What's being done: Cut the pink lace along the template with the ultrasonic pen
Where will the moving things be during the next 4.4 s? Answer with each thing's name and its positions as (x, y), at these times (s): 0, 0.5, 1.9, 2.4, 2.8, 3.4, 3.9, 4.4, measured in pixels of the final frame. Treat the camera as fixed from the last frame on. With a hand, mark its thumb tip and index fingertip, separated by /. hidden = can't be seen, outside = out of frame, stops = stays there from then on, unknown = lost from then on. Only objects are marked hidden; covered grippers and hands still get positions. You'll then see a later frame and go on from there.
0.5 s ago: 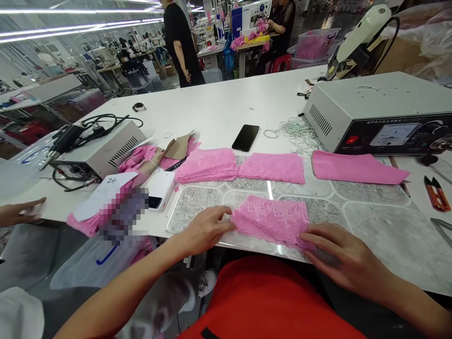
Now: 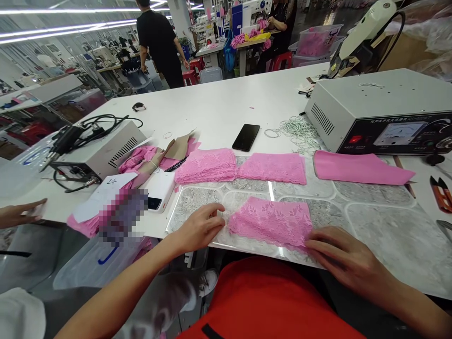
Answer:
pink lace piece: (272, 220) (272, 222) (275, 223) (272, 219) (272, 205) (199, 159) (198, 164) (198, 164)
layered pink lace and mesh piece: hidden hidden hidden (269, 225) (264, 213) (197, 161) hidden hidden
left hand: (223, 226)/(227, 232) (226, 229)/(231, 234) (226, 231)/(231, 234) (228, 226)/(229, 230) (215, 210)/(221, 209) (172, 170)/(179, 171) (240, 172)/(238, 176) (241, 171)/(239, 176)
right hand: (315, 249)/(304, 246) (315, 252)/(305, 249) (323, 253)/(316, 251) (324, 217)/(319, 216) (302, 172)/(303, 174) (230, 154)/(231, 157) (267, 176)/(265, 175) (268, 171)/(268, 176)

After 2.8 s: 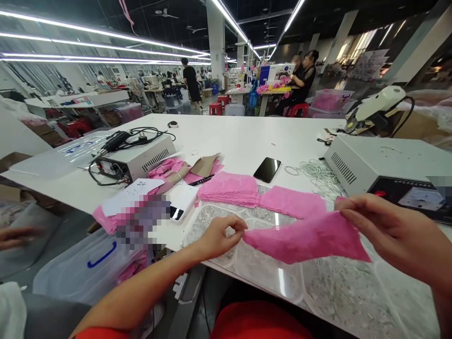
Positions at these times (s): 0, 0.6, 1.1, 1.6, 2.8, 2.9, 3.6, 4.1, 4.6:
pink lace piece: (307, 238) (229, 179) (228, 184) stops
layered pink lace and mesh piece: (307, 243) (228, 182) hidden hidden hidden hidden hidden hidden hidden
pink lace piece: hidden hidden (284, 196) (289, 197) (300, 201) (298, 210) (288, 245) (290, 244) (287, 246)
left hand: (238, 232)/(244, 232) (200, 184)/(205, 186) (261, 200)/(258, 203) (262, 199)/(260, 203) (274, 205)/(280, 205) (269, 222)/(274, 223) (260, 244)/(264, 241) (256, 241)/(262, 240) (257, 227)/(261, 228)
right hand: (341, 213)/(337, 214) (257, 180)/(257, 184) (289, 209)/(286, 208) (291, 205)/(290, 210) unknown

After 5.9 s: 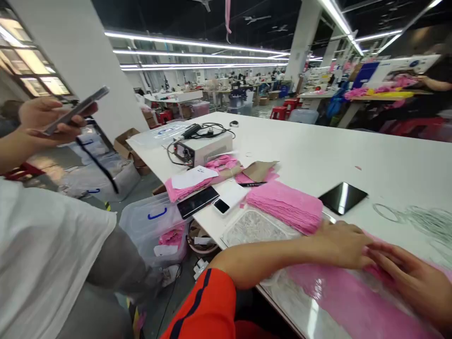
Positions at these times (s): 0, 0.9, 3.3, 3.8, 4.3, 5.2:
pink lace piece: (403, 268) (377, 242) (435, 274) outside outside outside
left hand: (371, 256)/(370, 243) (337, 226)/(345, 227) outside/(421, 262) outside outside (359, 321)/(389, 326)
right hand: (365, 249)/(362, 249) (369, 239)/(363, 236) outside unknown

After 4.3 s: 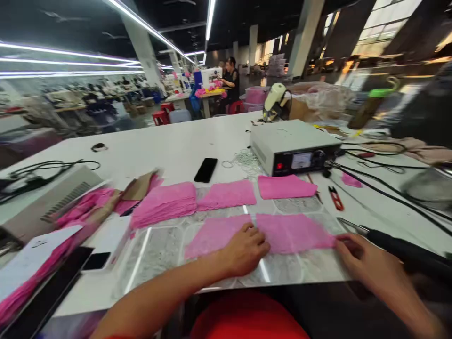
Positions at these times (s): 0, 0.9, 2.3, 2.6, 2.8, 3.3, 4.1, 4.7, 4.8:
pink mesh piece: (286, 186) (286, 186) (286, 184) (285, 185) (285, 186) (283, 186) (297, 230) (295, 235) (296, 235)
left hand: (266, 253)/(264, 255) (228, 254)/(239, 241) (271, 195)/(269, 188) stops

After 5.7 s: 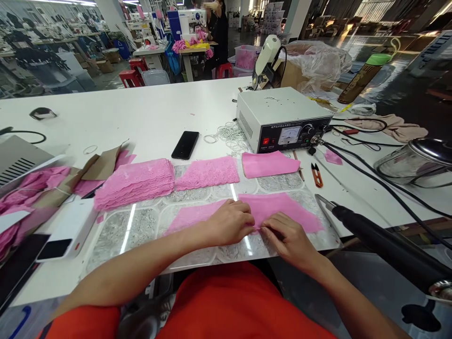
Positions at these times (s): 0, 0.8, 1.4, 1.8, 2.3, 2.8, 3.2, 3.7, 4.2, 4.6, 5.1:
pink mesh piece: (275, 209) (271, 206) (191, 229) (206, 228) (207, 230) (205, 226) (207, 225) (205, 228) stops
left hand: (254, 231)/(252, 228) (247, 219)/(247, 229) (188, 199)/(190, 219) (188, 223)/(185, 233) (184, 228)/(193, 218) (178, 228)/(184, 214) (178, 229)/(185, 214) (178, 228)/(184, 214) (166, 235)/(182, 223) (150, 248)/(160, 244) (167, 236)/(167, 234)
right hand: (264, 226)/(263, 232) (304, 212)/(294, 209) (197, 219)/(180, 219) (236, 212)/(234, 214) (233, 209)/(233, 214) (229, 199)/(226, 203) (236, 233)/(232, 229) (237, 240)/(229, 236) (230, 242)/(229, 243) (231, 242)/(230, 243) (222, 212)/(220, 214)

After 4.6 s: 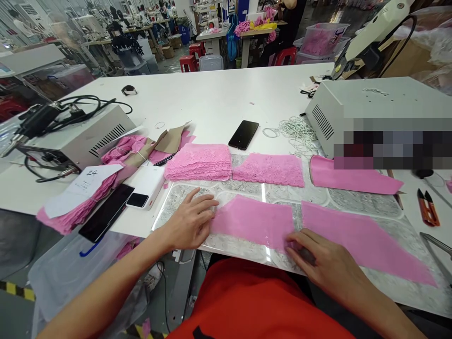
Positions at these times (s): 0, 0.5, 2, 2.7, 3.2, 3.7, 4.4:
left hand: (210, 222)/(217, 221) (222, 215)/(221, 214) (234, 201)/(238, 193) (360, 240)/(381, 240) (367, 245)/(398, 242) (364, 241)/(390, 238) (373, 249)/(413, 248)
right hand: (292, 246)/(288, 246) (283, 211)/(278, 212) (288, 215)/(281, 214) outside (443, 270)/(427, 255) (433, 251)/(427, 255) unknown

